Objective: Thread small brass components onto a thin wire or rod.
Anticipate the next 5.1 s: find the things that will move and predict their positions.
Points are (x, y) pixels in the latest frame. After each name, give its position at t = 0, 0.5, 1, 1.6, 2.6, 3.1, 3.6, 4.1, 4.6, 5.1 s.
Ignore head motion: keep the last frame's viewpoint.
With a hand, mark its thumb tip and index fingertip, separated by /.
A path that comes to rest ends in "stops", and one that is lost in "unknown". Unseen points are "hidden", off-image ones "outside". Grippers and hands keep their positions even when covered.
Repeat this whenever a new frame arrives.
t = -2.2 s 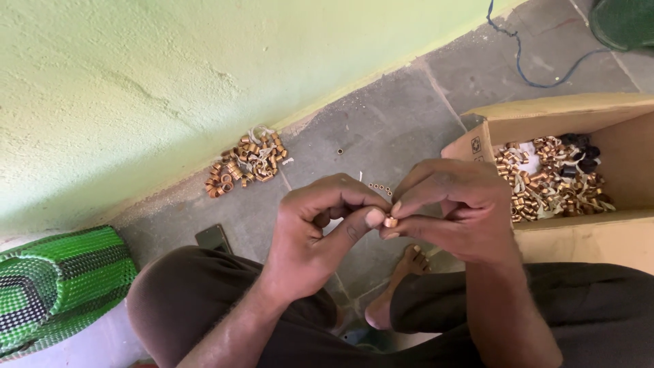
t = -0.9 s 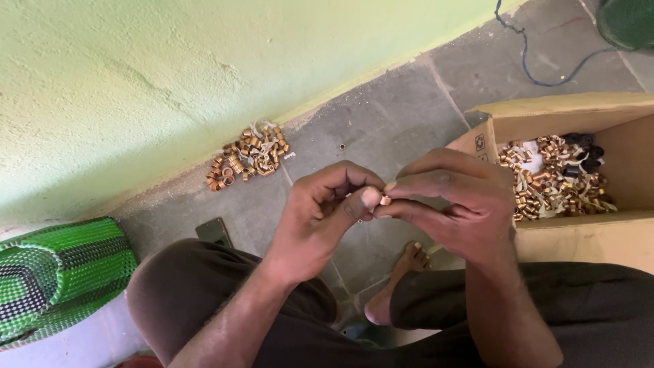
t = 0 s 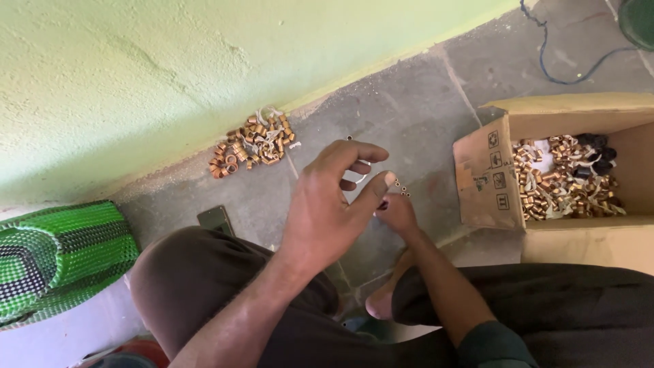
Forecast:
small brass ring: (389, 175) (383, 199) (378, 222) stops
small brass ring: (403, 185) (396, 175) (392, 170) (416, 196) (402, 197) (399, 193) (395, 193) (401, 163) (395, 197) (390, 225)
left hand: (385, 178)/(380, 155) (400, 194)/(394, 170) (393, 183)/(387, 171) (400, 196)/(408, 180) (387, 194)/(387, 178) (386, 192)/(391, 167) (387, 195)/(399, 155) (377, 177)/(392, 141) (375, 166)/(382, 145) (388, 176)/(393, 162)
right hand: (374, 212)/(379, 205) (383, 200)/(394, 194) (392, 168)/(392, 163) (408, 201)/(425, 183) (403, 205)/(413, 181) (397, 198)/(409, 178) (396, 199)/(402, 177) (405, 176)/(413, 167) (385, 198)/(389, 196) (402, 192)/(413, 183)

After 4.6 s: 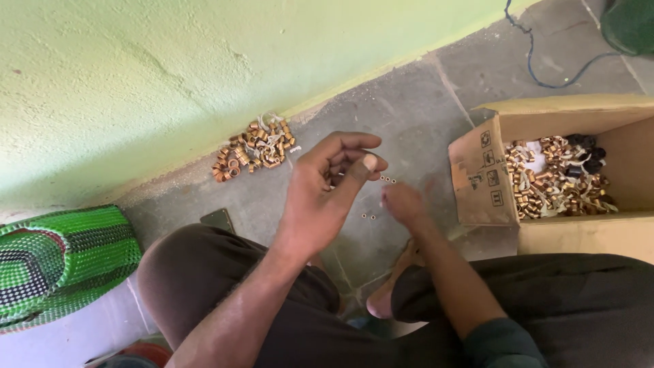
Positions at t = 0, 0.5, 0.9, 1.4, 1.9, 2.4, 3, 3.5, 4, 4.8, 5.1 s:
small brass ring: (383, 205) (379, 222) stops
small brass ring: (402, 196) (402, 196) (396, 177) (389, 154) (408, 184) (395, 191) (395, 194) (388, 192) (388, 188) (383, 177) (379, 140)
left hand: (368, 161)/(375, 142) (381, 170)/(385, 158) (387, 172)/(391, 160) (382, 168)/(383, 161) (374, 172)/(380, 163) (375, 173)/(389, 167) (374, 170)/(383, 184) (371, 168)/(381, 182) (372, 169)/(383, 184) (372, 167)/(390, 175) (358, 153)/(365, 150)
right hand: (384, 203)/(387, 201) (400, 197)/(411, 189) (391, 198)/(401, 194) (388, 155)/(388, 153) (398, 174)/(413, 158) (398, 185)/(410, 155) (381, 194)/(396, 159) (378, 189)/(395, 170) (379, 185)/(397, 171) (382, 181)/(393, 163) (380, 139)/(385, 131)

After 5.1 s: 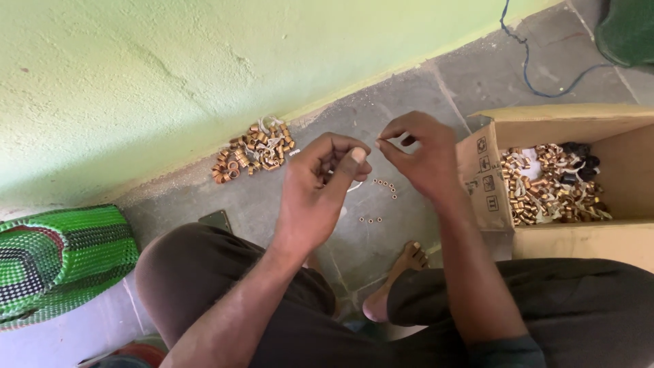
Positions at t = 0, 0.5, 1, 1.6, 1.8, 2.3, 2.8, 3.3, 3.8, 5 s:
small brass ring: (378, 142) (376, 200) (375, 227) stops
small brass ring: (394, 195) (394, 195) (393, 174) (392, 149) (391, 140) (421, 203) (418, 247) (410, 258) (413, 218) (400, 152)
left hand: (358, 153)/(365, 151) (367, 162)/(371, 162) (374, 163)/(374, 163) (375, 158)/(376, 161) (385, 166)/(387, 154) (404, 195)/(411, 181) (393, 229)/(409, 212) (388, 240)/(396, 224) (392, 215)/(396, 202) (412, 216)/(401, 176)
right hand: (380, 142)/(385, 134) (380, 217)/(380, 215) (385, 204)/(386, 198) (378, 169)/(376, 165) (394, 147)/(396, 134) (421, 200)/(429, 183) (419, 231)/(431, 216) (416, 241)/(431, 226) (404, 224)/(412, 191) (400, 157)/(401, 150)

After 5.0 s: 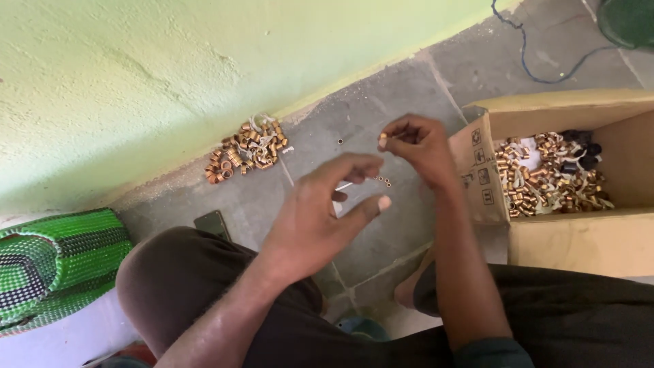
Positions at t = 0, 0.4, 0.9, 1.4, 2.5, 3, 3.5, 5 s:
small brass ring: (383, 139) hidden hidden hidden (372, 220) stops
small brass ring: (388, 185) hidden hidden hidden (369, 187) (371, 192) (371, 204) (378, 197)
left hand: (385, 198)/(376, 159) (379, 199)/(374, 172) (372, 196)/(371, 168) (372, 193)/(367, 164) (357, 197)/(362, 182) (357, 200)/(363, 181) (358, 207)/(367, 193) (350, 181)/(352, 173)
right hand: (385, 144)/(385, 137) (377, 218)/(382, 209) (374, 210)/(375, 206) (388, 194)/(388, 183) (376, 202)/(378, 182) (375, 198)/(387, 181) (370, 211)/(392, 183) (377, 198)/(381, 194)

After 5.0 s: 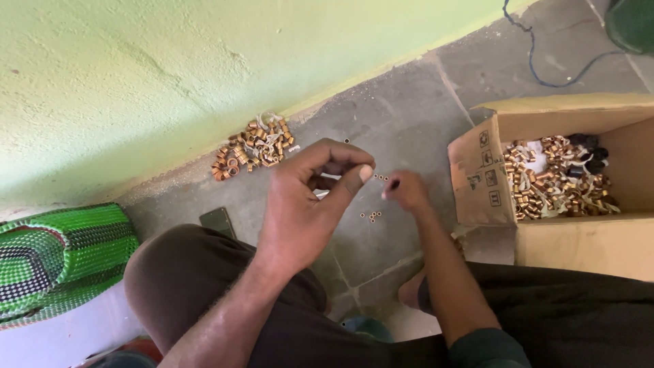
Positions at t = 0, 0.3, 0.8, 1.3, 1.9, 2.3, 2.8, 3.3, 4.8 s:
small brass ring: (385, 193) (383, 216) (379, 219) stops
small brass ring: (386, 178) (386, 178) (401, 168) (407, 191) hidden hidden hidden hidden hidden
left hand: (364, 172)/(366, 164) (373, 170)/(373, 161) (377, 174)/(376, 164) (384, 180)/(382, 170) (345, 158)/(344, 149) (355, 178)/(353, 154) (351, 180)/(356, 135) (354, 183)/(363, 145) (385, 209)/(389, 177)
right hand: (384, 195)/(388, 191) (383, 219)/(386, 214) (393, 190)/(394, 178) (396, 201)/(408, 193) (378, 158)/(380, 144) (373, 181)/(389, 151) (369, 187)/(394, 142) (367, 186)/(388, 152) (376, 212)/(380, 209)

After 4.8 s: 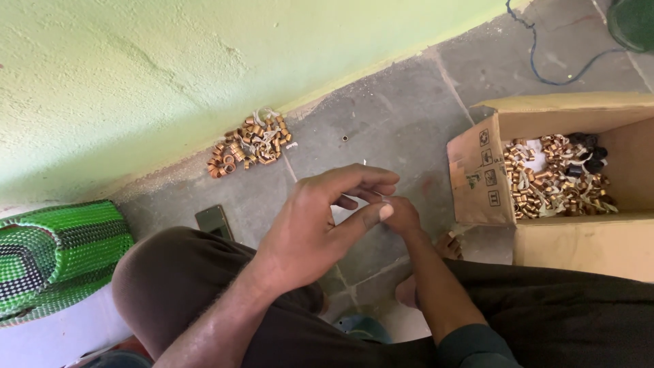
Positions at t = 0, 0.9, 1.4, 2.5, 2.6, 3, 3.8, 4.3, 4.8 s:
small brass ring: hidden hidden (379, 176) (388, 134) (386, 149) (384, 169) (378, 211) stops
small brass ring: (381, 183) (381, 183) (381, 183) (381, 183) (381, 183) hidden hidden (383, 167) (368, 175)
left hand: (388, 210)/(392, 178) (396, 204)/(398, 176) (356, 161)/(360, 151) (343, 168)/(337, 132) (344, 167)/(341, 131) (361, 165)/(367, 139) (368, 162)/(373, 147) (366, 171)/(372, 158) (353, 172)/(359, 163)
right hand: (376, 210)/(379, 206) (384, 181)/(379, 176) (391, 173)/(411, 139) (396, 132)/(399, 123) (391, 148)/(389, 143) (379, 202)/(378, 198) (371, 168)/(372, 165) (393, 175)/(400, 160) (378, 182)/(383, 164)

